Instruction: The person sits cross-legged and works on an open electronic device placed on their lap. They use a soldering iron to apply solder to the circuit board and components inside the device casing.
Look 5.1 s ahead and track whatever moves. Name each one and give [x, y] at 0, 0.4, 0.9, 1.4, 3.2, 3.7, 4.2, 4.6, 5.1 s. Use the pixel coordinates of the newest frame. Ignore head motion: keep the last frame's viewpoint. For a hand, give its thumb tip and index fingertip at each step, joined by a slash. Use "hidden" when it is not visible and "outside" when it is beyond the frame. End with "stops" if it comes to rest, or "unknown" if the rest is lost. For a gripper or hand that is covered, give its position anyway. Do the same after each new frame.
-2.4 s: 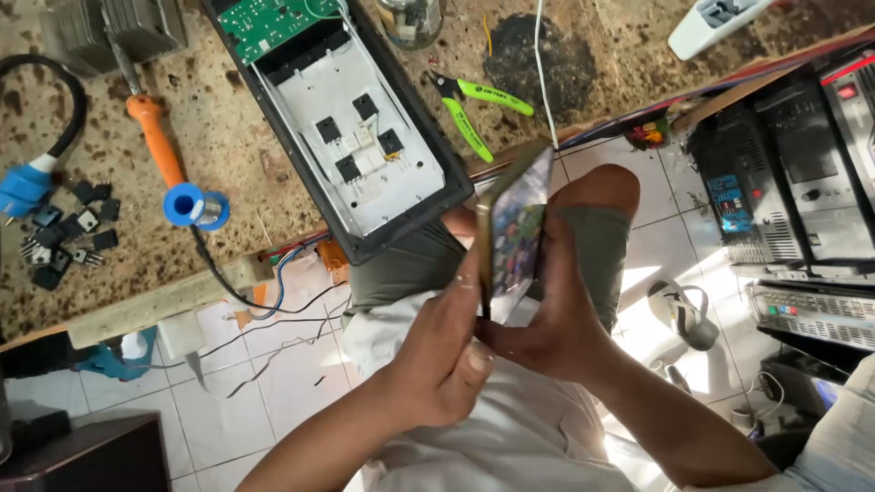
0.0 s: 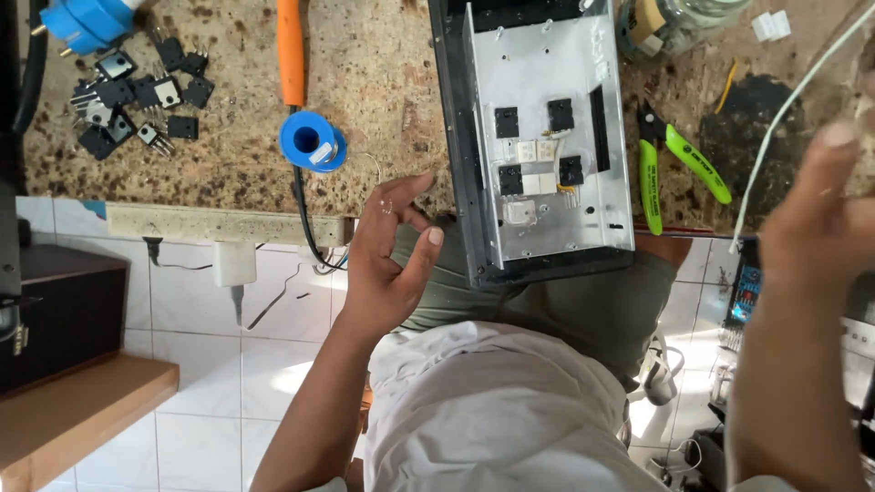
bunch of white ceramic resistors: [771, 26] [771, 26] [771, 26] [767, 23] hidden hidden hidden outside outside
left hand: [432, 227]/[428, 181] [431, 235]/[430, 190] [431, 226]/[434, 207] [427, 217]/[430, 178] [425, 204]/[431, 170] [427, 203]/[434, 168] [421, 210]/[423, 178] [413, 212]/[406, 180] [407, 212]/[396, 180]
right hand: [814, 144]/[850, 114] [742, 204]/[792, 166] [772, 155]/[787, 139] [754, 30]/outside unknown

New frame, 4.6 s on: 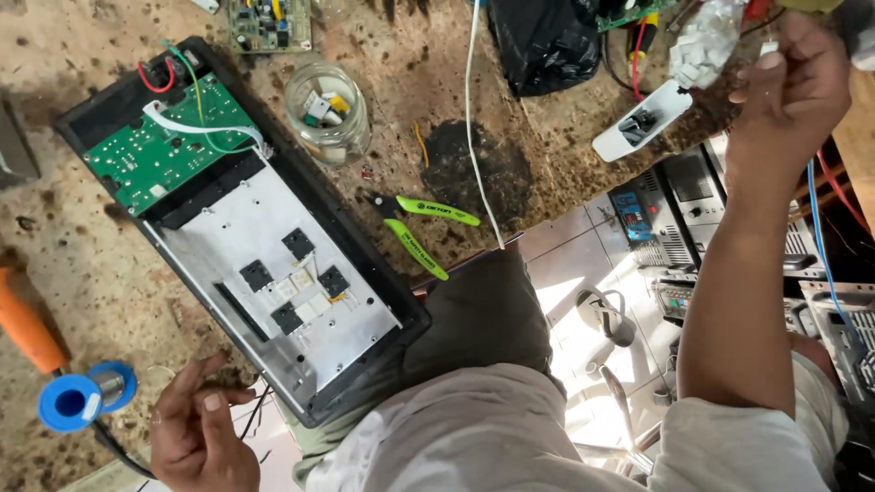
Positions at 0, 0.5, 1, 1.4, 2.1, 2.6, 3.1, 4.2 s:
bunch of white ceramic resistors: [768, 49] [746, 72] [681, 59] hidden hidden hidden hidden hidden
right hand: [777, 53]/[783, 28] [743, 74]/[751, 55] [667, 69]/[692, 29] [705, 68]/[711, 31] [705, 63]/[723, 48] [728, 67]/[716, 60] [732, 65]/[735, 87] [700, 128]/[705, 101]

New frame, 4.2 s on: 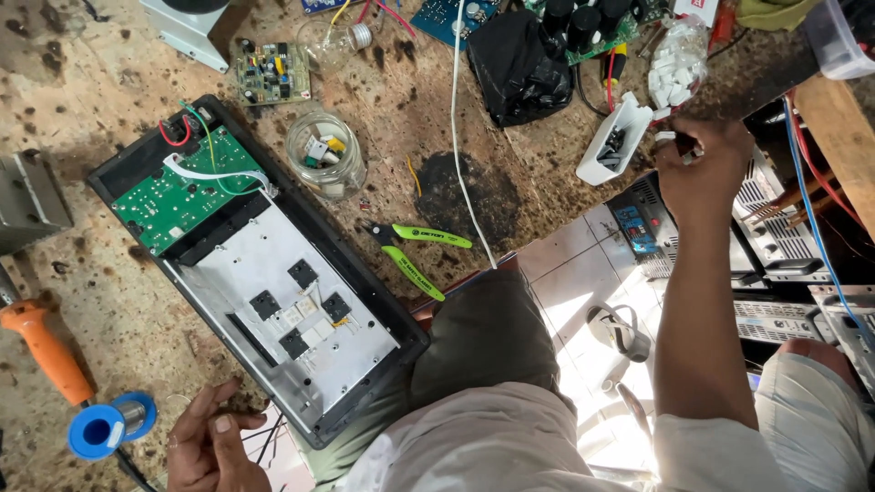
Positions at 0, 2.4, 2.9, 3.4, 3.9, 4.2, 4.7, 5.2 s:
left hand: [219, 416]/[207, 391] [210, 419]/[191, 383] [213, 414]/[202, 387] stops
right hand: [677, 143]/[679, 118] [687, 92]/[695, 92] [682, 79]/[677, 60] [688, 75]/[693, 75] [689, 80]/[681, 70] [682, 78]/[689, 58] [693, 60]/[687, 46] [691, 56]/[686, 56]

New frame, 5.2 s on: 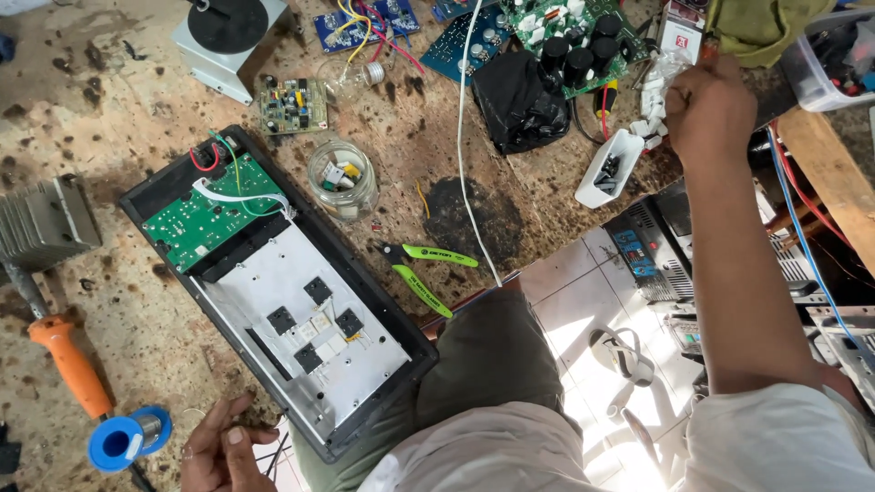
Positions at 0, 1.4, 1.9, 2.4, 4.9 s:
right hand: [680, 91]/[675, 91] [513, 386]/[508, 381] [484, 437]/[481, 417] [685, 122]/[680, 107] [655, 2]/outside

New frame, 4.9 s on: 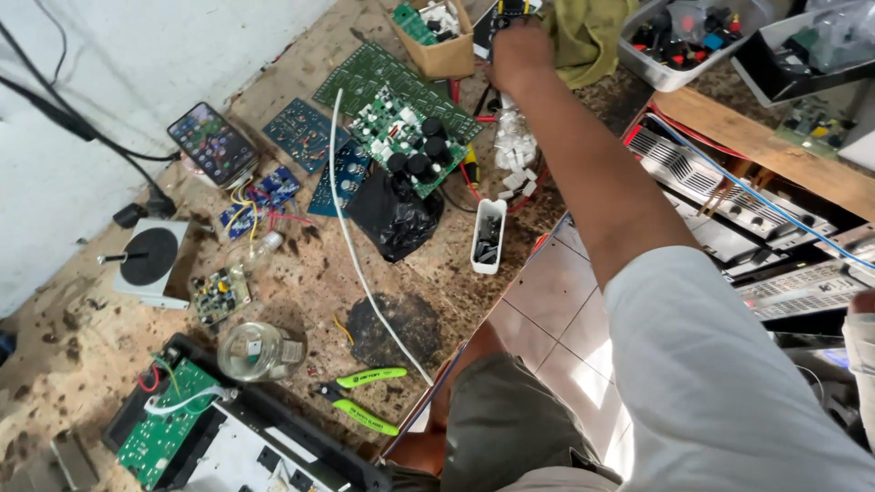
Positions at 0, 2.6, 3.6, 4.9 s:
left hand: outside/[12, 397] outside outside outside
right hand: [489, 70]/[502, 52] outside outside [406, 337]/[401, 332]

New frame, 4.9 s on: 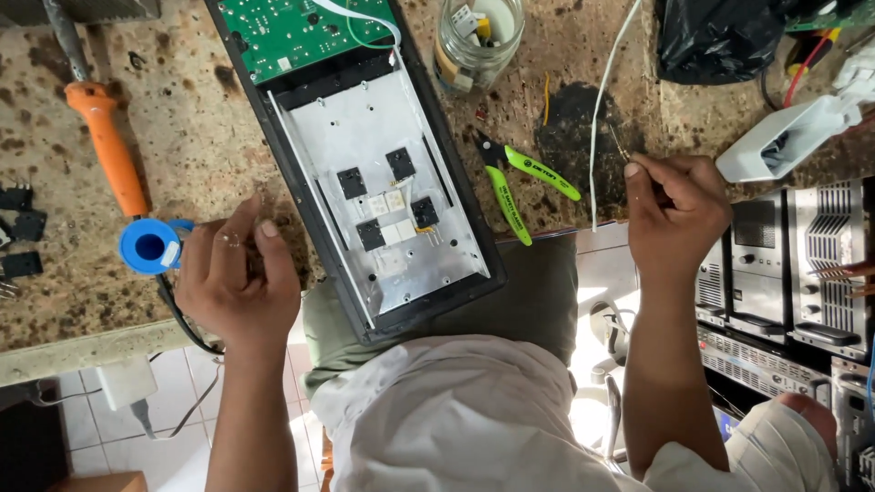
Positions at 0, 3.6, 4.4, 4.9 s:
small resistor with wire leads: hidden hidden [450, 403] [427, 384]
left hand: [254, 221]/[257, 202] [195, 279]/[184, 258] [428, 412]/[422, 407] [410, 391]/[406, 385]
right hand: [633, 162]/[639, 152] [703, 219]/[705, 235] [474, 407]/[475, 391] [448, 389]/[444, 377]

